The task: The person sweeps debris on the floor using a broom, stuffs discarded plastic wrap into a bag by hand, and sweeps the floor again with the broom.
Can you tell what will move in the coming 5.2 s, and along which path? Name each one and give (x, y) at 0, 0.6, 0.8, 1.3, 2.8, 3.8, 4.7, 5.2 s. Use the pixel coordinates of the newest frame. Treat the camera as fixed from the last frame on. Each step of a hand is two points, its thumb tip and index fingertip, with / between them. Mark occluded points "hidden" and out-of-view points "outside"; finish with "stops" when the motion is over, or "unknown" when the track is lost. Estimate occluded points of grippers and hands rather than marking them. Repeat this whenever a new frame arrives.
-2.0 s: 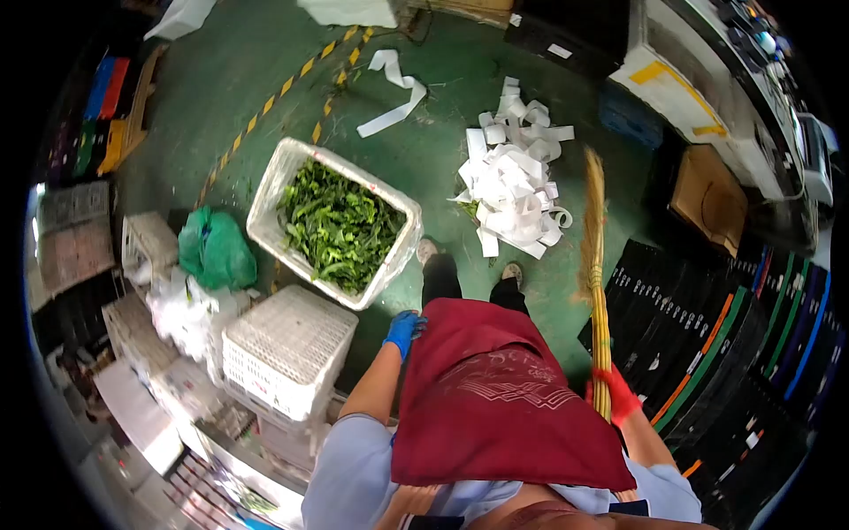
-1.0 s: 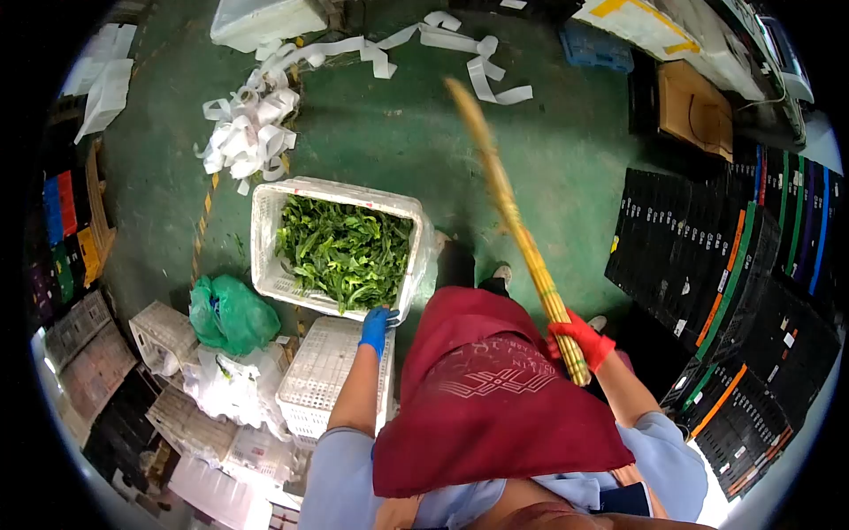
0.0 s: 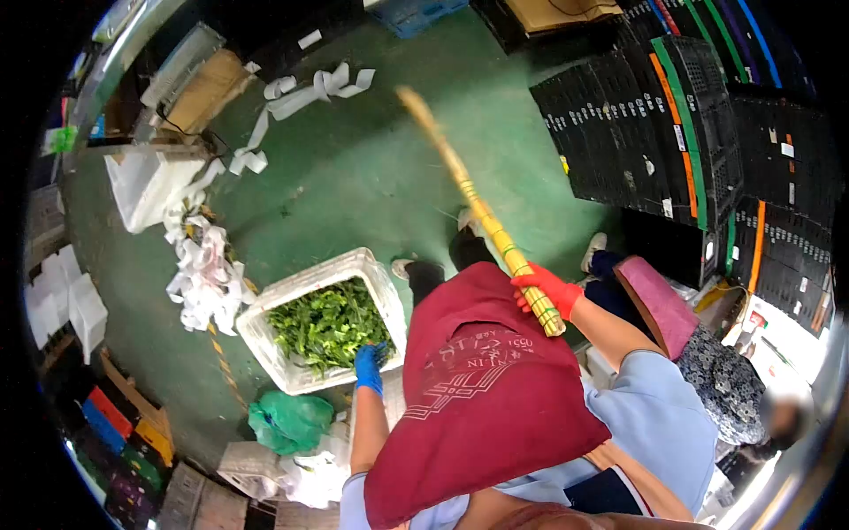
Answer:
straw broom: (475, 201) (411, 70) (324, 77) (291, 89) (161, 251) (111, 325) (113, 341) (112, 341)
left hand: (370, 342)/(374, 343) (371, 331)/(374, 327) (352, 328)/(356, 326) (300, 299)/(307, 295) (297, 284)/(307, 280) (238, 343)/(242, 337) (176, 309)/(183, 302) (188, 283)/(194, 276)
right hand: (516, 282)/(515, 273) (398, 93)/(406, 102) (317, 106)/(332, 110) (300, 136)/(316, 125) (178, 242)/(190, 242) (104, 306)/(116, 297) (95, 305)/(100, 306) (74, 310)/(83, 311)

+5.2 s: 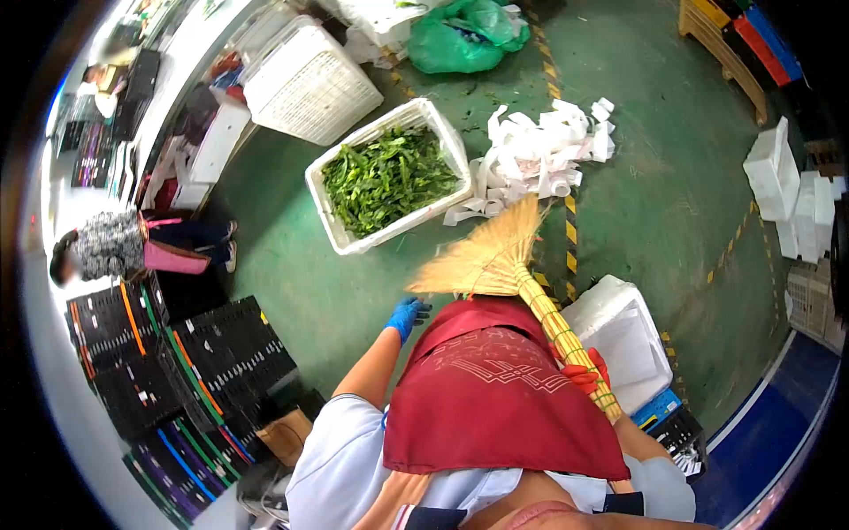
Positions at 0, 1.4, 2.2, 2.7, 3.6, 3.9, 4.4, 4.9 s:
straw broom: (523, 281) (432, 312) (505, 272) (587, 175) (573, 108) (496, 90) (430, 51) (417, 34)
left hand: (422, 299)/(425, 298) (398, 328)/(402, 326) (391, 316)/(396, 317) (430, 273)/(433, 270) (466, 256)/(469, 257) (456, 199)/(456, 205) (428, 181)/(433, 181) (463, 166)/(469, 167)
right hand: (594, 349)/(557, 348) (491, 331)/(470, 348) (535, 272)/(516, 281) (605, 173)/(595, 182) (601, 128)/(597, 148) (546, 87)/(547, 105) (485, 23)/(489, 37) (437, 4)/(438, 14)

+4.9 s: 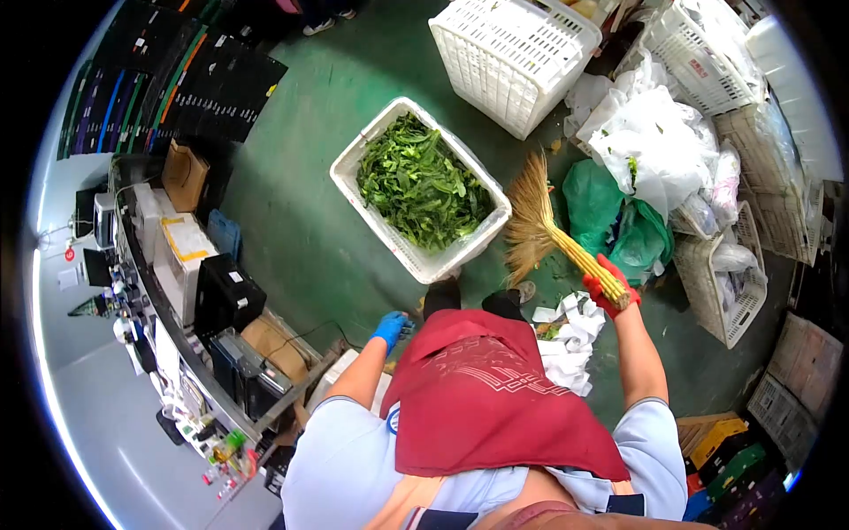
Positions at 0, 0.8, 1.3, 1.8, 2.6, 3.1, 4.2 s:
straw broom: (556, 235) (583, 238) (595, 219) (567, 255) (631, 62) (598, 107) (583, 133)
left hand: (407, 314)/(410, 317) (442, 322)/(445, 323) (435, 321)/(437, 321) (405, 278)/(409, 279) (440, 258)/(445, 265) (447, 262)/(450, 267) (473, 243)/(477, 245)
right hand: (602, 256)/(585, 260) (638, 268)/(622, 274) (632, 255)/(611, 249) (615, 317)/(589, 314) (595, 113)/(599, 119) (588, 149)/(586, 161) (594, 194)/(590, 213)

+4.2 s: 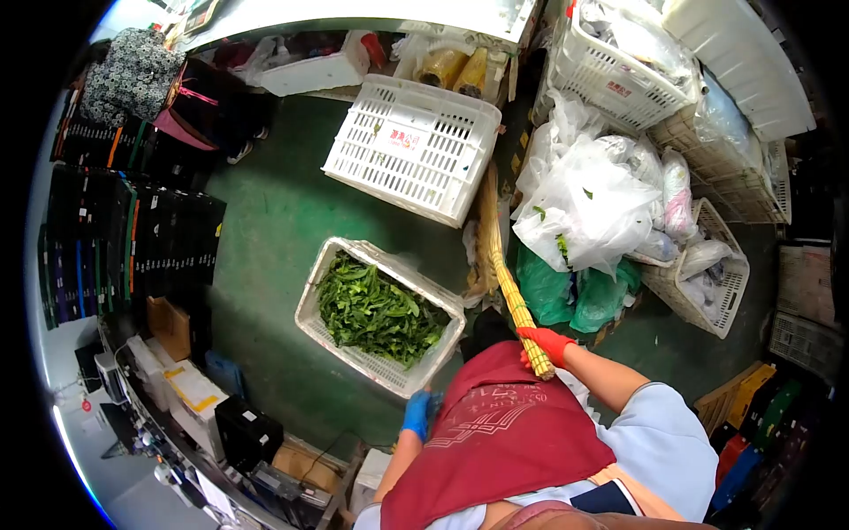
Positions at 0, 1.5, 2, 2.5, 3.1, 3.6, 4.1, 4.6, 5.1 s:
straw broom: (499, 262) (517, 379) (524, 404) (546, 446) (532, 486) (563, 472) (558, 525) (532, 524) (565, 514)
left hand: (428, 392)/(432, 391) (411, 404)/(415, 403) (422, 428)/(425, 429) (425, 425)/(426, 422) (388, 407)/(388, 405) (451, 433)/(451, 431) (470, 405)/(468, 404) (520, 440)/(516, 434) (560, 397)/(556, 392)
right hand: (521, 331)/(522, 343) (537, 451)/(546, 451) (528, 445)/(528, 445) (531, 500)/(530, 501) (510, 523)/(491, 518) (543, 490)/(531, 485) outside (520, 523)/(514, 518) outside/(524, 527)

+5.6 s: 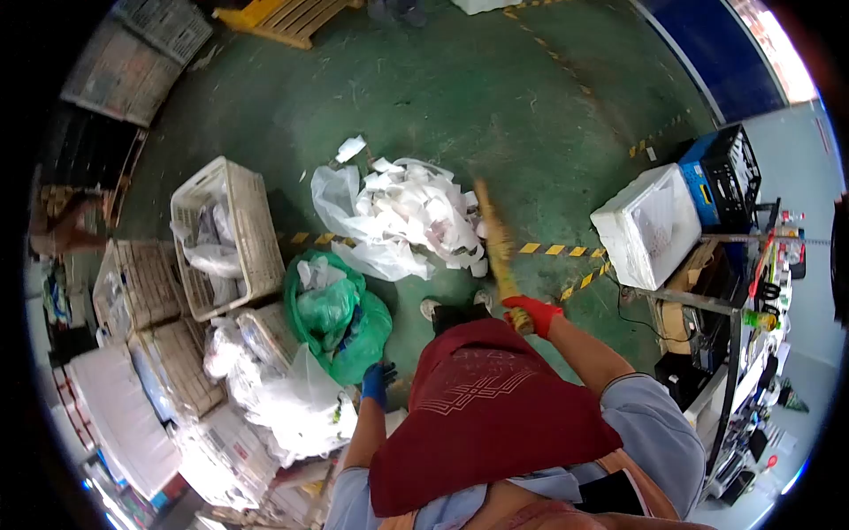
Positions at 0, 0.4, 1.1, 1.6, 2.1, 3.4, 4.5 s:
straw broom: (499, 258) (510, 260) (510, 272) (576, 179) (490, 41) (348, 129) (384, 153)
pile of white paper strips: (418, 212) (418, 212) (418, 212) (418, 212) (418, 212) (418, 212) (341, 230)
left hand: (380, 361)/(384, 360) (379, 341)/(383, 339) (357, 350)/(362, 347) (371, 331)/(368, 330) (400, 250)/(405, 252) (407, 345)/(410, 343) (379, 242)/(374, 249)
right hand: (512, 301)/(511, 304) (548, 330)/(543, 323) (552, 312)/(550, 311) (568, 184)/(565, 190) (473, 65)/(484, 69) (412, 153)/(412, 139) (376, 205)/(383, 199)

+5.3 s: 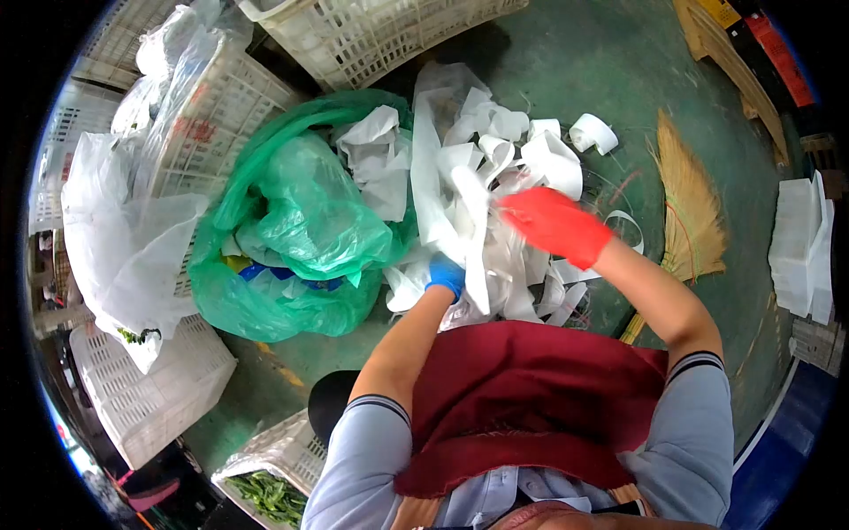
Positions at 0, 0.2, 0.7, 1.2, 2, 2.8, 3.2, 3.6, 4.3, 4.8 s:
pile of white paper strips: (497, 232) (504, 224) (490, 257) (469, 217) (288, 179) (332, 281) (331, 287) (330, 315) (333, 270) (342, 238)
clear plastic wrap: (440, 132) (448, 110) (574, 222) (474, 140) (356, 39) (323, 186) (289, 266) (305, 300) (266, 177) (290, 238)
green plastic bag: (302, 219) (302, 219) (302, 219) (302, 219) (268, 292) (232, 331) (256, 309) (228, 318) (180, 327) (200, 301)
left hand: (476, 257)/(465, 244) (487, 260)/(480, 242) (487, 250)/(481, 247) (476, 198)/(470, 187) (306, 340)/(307, 333) (278, 382)/(264, 364) (209, 331)/(204, 318) (179, 346)/(174, 333) (167, 334)/(169, 313) (147, 337)/(143, 321)
right hand: (510, 229)/(509, 220) (439, 238)/(435, 229) (495, 238)/(482, 237) (486, 195)/(466, 193) (298, 136)/(292, 125) (297, 259)/(297, 230) (318, 339)/(295, 324) (314, 360)/(298, 358) (247, 315)/(242, 310) (256, 282)/(251, 266)

